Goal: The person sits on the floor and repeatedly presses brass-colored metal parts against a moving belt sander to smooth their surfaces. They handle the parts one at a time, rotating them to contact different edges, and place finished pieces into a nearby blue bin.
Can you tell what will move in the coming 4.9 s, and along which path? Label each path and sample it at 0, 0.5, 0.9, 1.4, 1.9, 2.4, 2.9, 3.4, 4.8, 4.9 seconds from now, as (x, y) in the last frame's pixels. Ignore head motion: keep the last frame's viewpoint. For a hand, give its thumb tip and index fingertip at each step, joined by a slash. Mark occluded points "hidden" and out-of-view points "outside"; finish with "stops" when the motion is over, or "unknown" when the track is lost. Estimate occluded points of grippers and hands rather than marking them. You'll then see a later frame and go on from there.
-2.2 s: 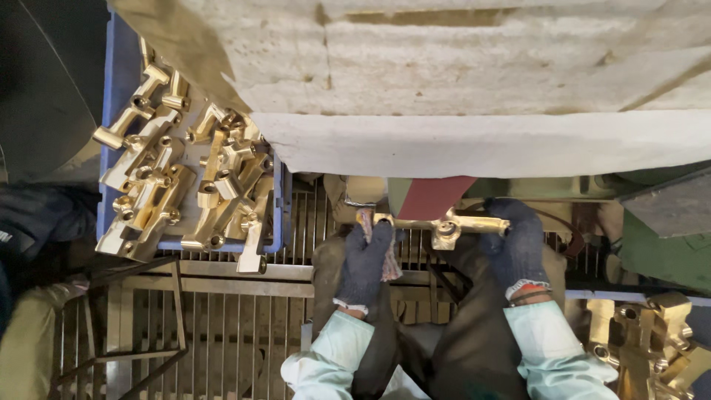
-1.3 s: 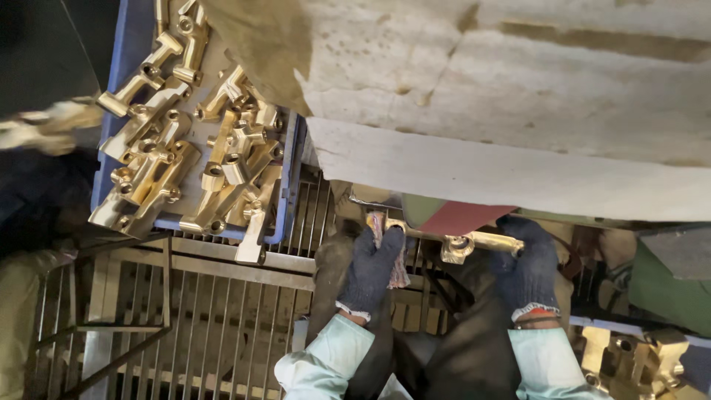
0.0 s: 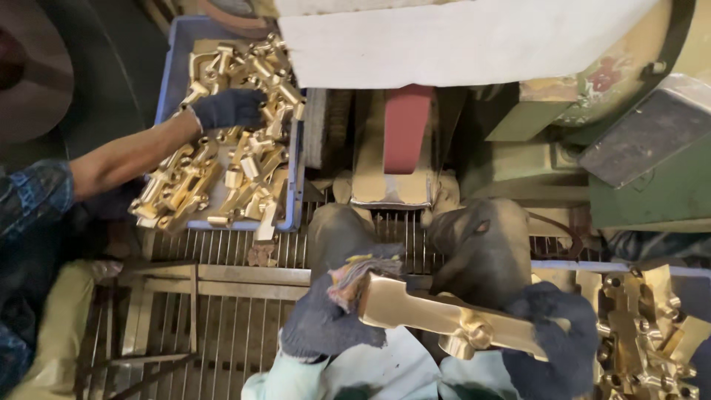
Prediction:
long brass faucet body: (458, 322) (436, 244) (424, 204) (420, 199) (436, 202) (460, 257) (400, 222) (392, 199) (409, 274) (421, 298)
small worn multicolored rag: (355, 278) (340, 245) (349, 213) (358, 211) (407, 223) (379, 266) (353, 241) (359, 224) hidden hidden
left hand: (363, 261)/(374, 234) (375, 230)/(369, 200) (376, 209)/(372, 201) (370, 198)/(372, 204) (380, 187)/(396, 188) (369, 256)/(378, 231) (334, 220)/(339, 204) (339, 194)/(344, 185) (369, 284)/(353, 260) (358, 307)/(348, 281)
right hand: (529, 330)/(542, 323) (510, 249)/(486, 208) (483, 189)/(464, 177) (476, 181)/(460, 179) (462, 188)/(478, 178) (522, 261)/(538, 228) (457, 231)/(474, 191) (447, 193)/(457, 170) (431, 240)/(395, 250) (427, 278)/(394, 284)

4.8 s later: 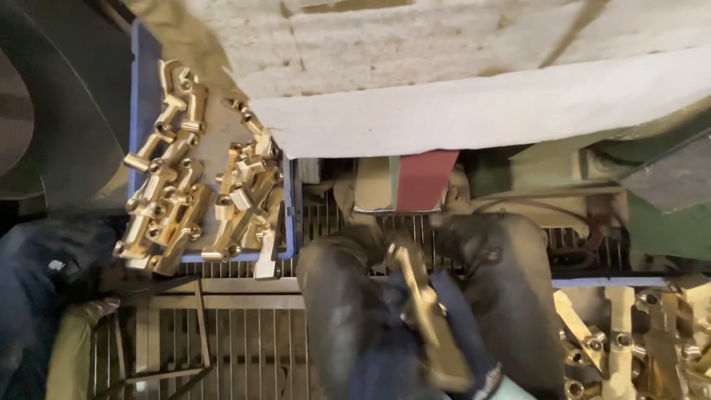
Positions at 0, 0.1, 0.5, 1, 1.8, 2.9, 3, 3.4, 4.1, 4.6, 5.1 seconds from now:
long brass faucet body: (428, 314) (443, 338) (466, 392) (450, 312) (432, 219) (461, 233) (475, 266) (431, 275) (401, 218) (396, 220) (380, 228)
small worn multicolored rag: hidden hidden (365, 334) (344, 326) (364, 233) (441, 251) (417, 283) (367, 286) (367, 244) (355, 251) (344, 256)
left hand: (386, 338)/(366, 309) (374, 356)/(361, 325) (382, 361)/(383, 320) (383, 345)/(375, 309) (385, 220)/(381, 215) (384, 214)/(424, 197) (367, 251)/(400, 233) (339, 261)/(357, 239) (339, 202)/(353, 197) (337, 214)/(336, 207) (368, 234)/(348, 220)
right hand: (449, 269)/(409, 277) (448, 318)/(411, 319) (458, 368)/outside (542, 306)/(499, 269) (485, 184)/(468, 191) (472, 256)/(499, 229) (503, 277)/(535, 242) (510, 302)/(509, 258) (453, 210)/(470, 177) (452, 206)/(455, 189) (432, 194)/(420, 195)

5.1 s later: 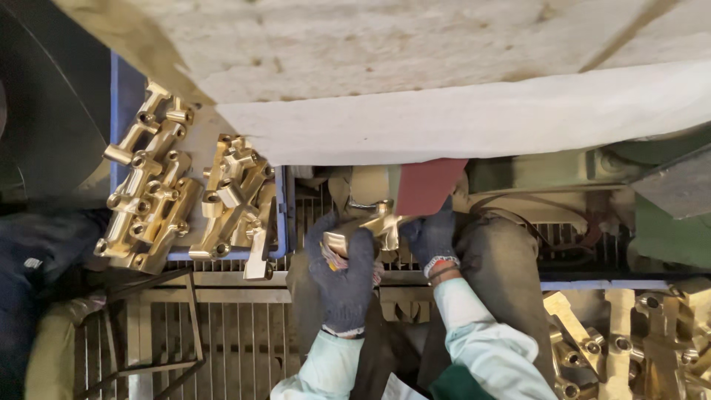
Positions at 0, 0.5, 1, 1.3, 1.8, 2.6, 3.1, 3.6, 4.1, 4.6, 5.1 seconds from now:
long brass faucet body: (375, 227) (380, 249) (442, 381) (445, 392) (199, 267) (247, 110) hidden hidden hidden hidden (240, 140)
long brass faucet body: (579, 332) (579, 332) (579, 332) (579, 332) (579, 332) (579, 332) (579, 332) (579, 332) (580, 351) (645, 395) (451, 383)
small worn multicolored rag: (338, 258) (361, 299) (300, 302) (261, 303) (190, 307) (290, 302) (332, 300) (342, 293) (330, 282) (336, 282) (397, 316)
left hand: (362, 235)/(342, 220) (392, 276)/(360, 253) outside/(398, 376) outside/(401, 383) (168, 281)/(137, 267) (279, 136)/(274, 122) (351, 299)/(354, 283) (352, 291)/(353, 277) (338, 277)/(339, 268) (338, 273)/(347, 268) (410, 368)/(409, 311)
right hand: (430, 191)/(418, 191) (411, 194)/(392, 195) (548, 302)/(502, 279) (528, 308)/(497, 286) (467, 270)/(452, 267) (465, 295)/(455, 285) (564, 319)/(548, 307) (559, 355)/(591, 331) (548, 336)/(556, 308) (600, 396)/(608, 349) (449, 397)/(425, 339)

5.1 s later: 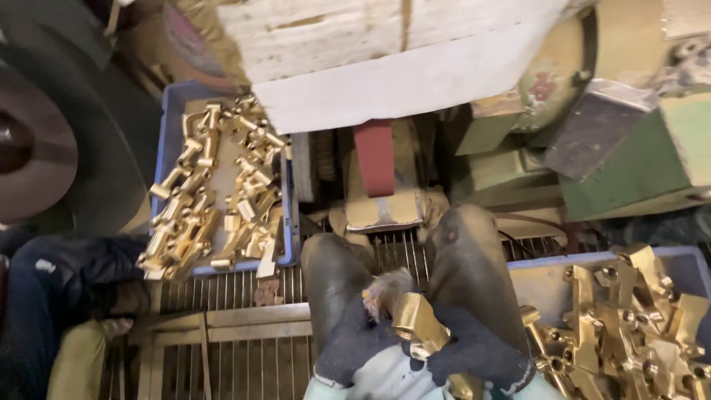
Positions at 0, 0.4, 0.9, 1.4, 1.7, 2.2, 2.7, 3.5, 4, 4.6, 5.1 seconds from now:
long brass faucet body: (433, 339) (421, 309) (405, 272) (421, 284) (427, 304) (401, 259) (389, 255) (390, 255) (396, 249) (389, 255) (394, 255)
small worn multicolored rag: (386, 293) (389, 299) (381, 271) (380, 277) (387, 293) (379, 239) (376, 228) stops
left hand: (400, 338)/(395, 289) (425, 333)/(412, 277) (411, 297)/(398, 247) (413, 299)/(407, 270) (425, 326)/(419, 270) (401, 253)/(390, 229) (390, 231)/(394, 227) (392, 234)/(390, 228) (395, 241)/(388, 218) (390, 226)/(393, 224) (392, 229)/(395, 225)
right hand: (437, 362)/(415, 320) (425, 349)/(414, 293) (400, 303)/(398, 265) (419, 321)/(423, 289) (430, 355)/(424, 296) (395, 295)/(398, 270) (383, 276)/(382, 263) (382, 277)/(380, 258) (388, 280)/(393, 257) (385, 273)/(382, 261) (391, 277)/(386, 257)

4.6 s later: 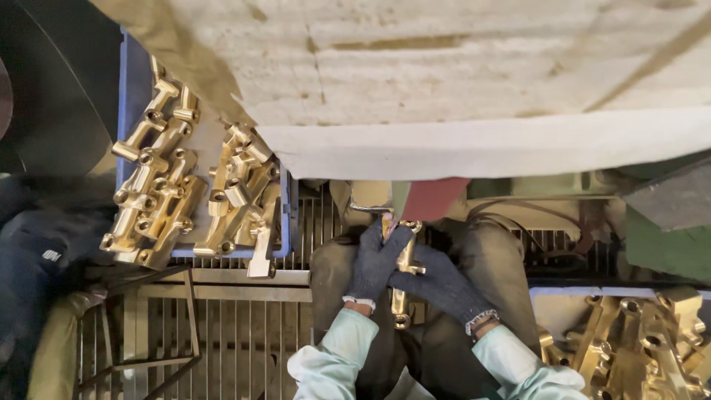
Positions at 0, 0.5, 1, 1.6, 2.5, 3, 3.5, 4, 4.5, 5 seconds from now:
long brass faucet body: (404, 270) (412, 272) (416, 272) (428, 281) (438, 366) (446, 335) (419, 272) (406, 274) (407, 273) (436, 295)
small worn multicolored rag: (388, 227) (391, 229) (393, 228) (394, 242) outside (408, 339) (399, 251) (390, 230) (392, 230) (410, 309)
left hand: (407, 229)/(409, 222) (410, 234)/(412, 227) (412, 233)/(413, 225) (421, 255)/(420, 240) (402, 386)/(415, 361) (449, 374)/(431, 306) (423, 270)/(412, 233) (410, 239)/(408, 230) (412, 239)/(411, 231) (445, 329)/(430, 266)
right hand: (394, 281)/(392, 264) (400, 286)/(396, 259) (406, 285)/(402, 259) (421, 305)/(416, 277) outside/(419, 346) (424, 366)/(425, 304) (403, 291)/(409, 262) (393, 281)/(393, 258) (392, 281)/(392, 253) (407, 301)/(418, 257)

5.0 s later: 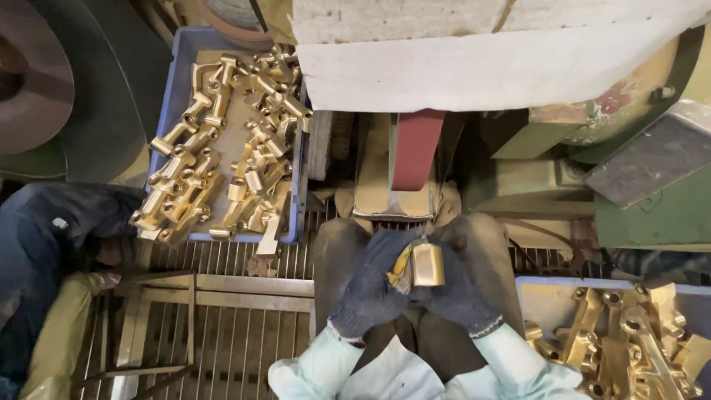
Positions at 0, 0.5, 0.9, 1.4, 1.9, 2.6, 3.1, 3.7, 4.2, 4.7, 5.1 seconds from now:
long brass faucet body: (427, 271) (403, 253) (398, 260) (402, 264) (407, 263) (423, 277) (445, 349) (434, 311) (425, 285) (406, 267) (407, 263)
small worn multicolored rag: (401, 270) (389, 223) (388, 221) (389, 223) (390, 223) (401, 276) (416, 352) (393, 298) (395, 257) (385, 221) (379, 218)
left hand: (432, 290)/(419, 230) (410, 235)/(399, 208) (405, 226)/(406, 220) (406, 228)/(407, 221) (408, 229)/(407, 227) (431, 287)/(407, 243) (442, 370)/(435, 299) (435, 327)/(415, 268) (426, 291)/(426, 258) (404, 234)/(405, 223) (405, 234)/(402, 227)
right hand: (402, 287)/(412, 245) (388, 271)/(393, 250) (382, 270)/(385, 251) (388, 274)/(392, 255) (393, 274)/(395, 253) (417, 303)/(409, 266) (448, 361)/(433, 279) (423, 338)/(439, 297) (411, 318)/(408, 288) (389, 285)/(394, 264) (392, 291)/(393, 262)

